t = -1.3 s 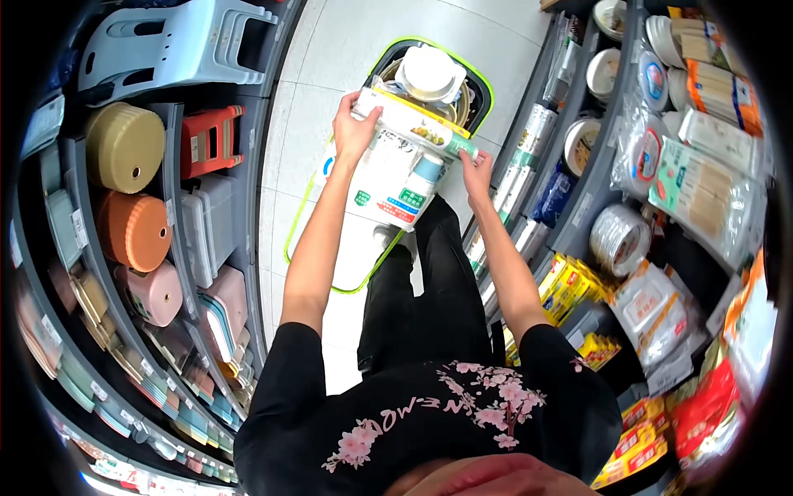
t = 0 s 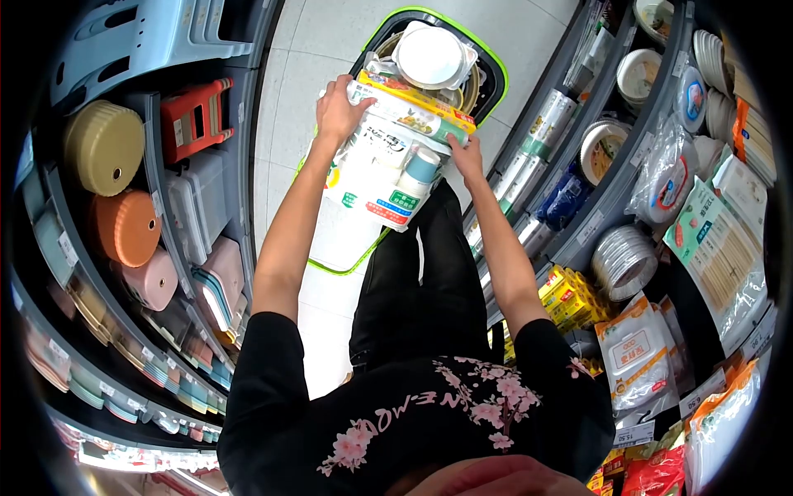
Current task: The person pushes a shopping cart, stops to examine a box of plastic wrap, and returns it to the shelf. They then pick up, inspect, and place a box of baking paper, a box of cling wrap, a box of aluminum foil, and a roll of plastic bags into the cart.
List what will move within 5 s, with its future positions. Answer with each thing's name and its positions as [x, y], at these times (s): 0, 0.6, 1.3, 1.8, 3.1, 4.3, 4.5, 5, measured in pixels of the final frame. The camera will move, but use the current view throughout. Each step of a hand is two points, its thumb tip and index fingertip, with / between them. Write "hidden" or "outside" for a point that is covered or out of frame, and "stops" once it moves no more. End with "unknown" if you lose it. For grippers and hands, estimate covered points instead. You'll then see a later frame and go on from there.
white and green roll of plastic bags: [410, 115] [414, 116] [420, 122] [440, 116] [426, 98] stops
left hand: [370, 101]/[349, 79] [373, 98]/[356, 75] [386, 108]/[377, 90] [404, 109]/[392, 99] [403, 104]/[398, 93] [396, 95]/[393, 82] [396, 99]/[391, 82] [383, 125]/[376, 106]
right hand: [450, 135]/[466, 138] [455, 137]/[475, 137] [463, 146]/[477, 147] [495, 136]/[500, 141] [470, 102]/[477, 101] [469, 114]/[477, 102] [469, 117]/[477, 103] [472, 141]/[482, 130]

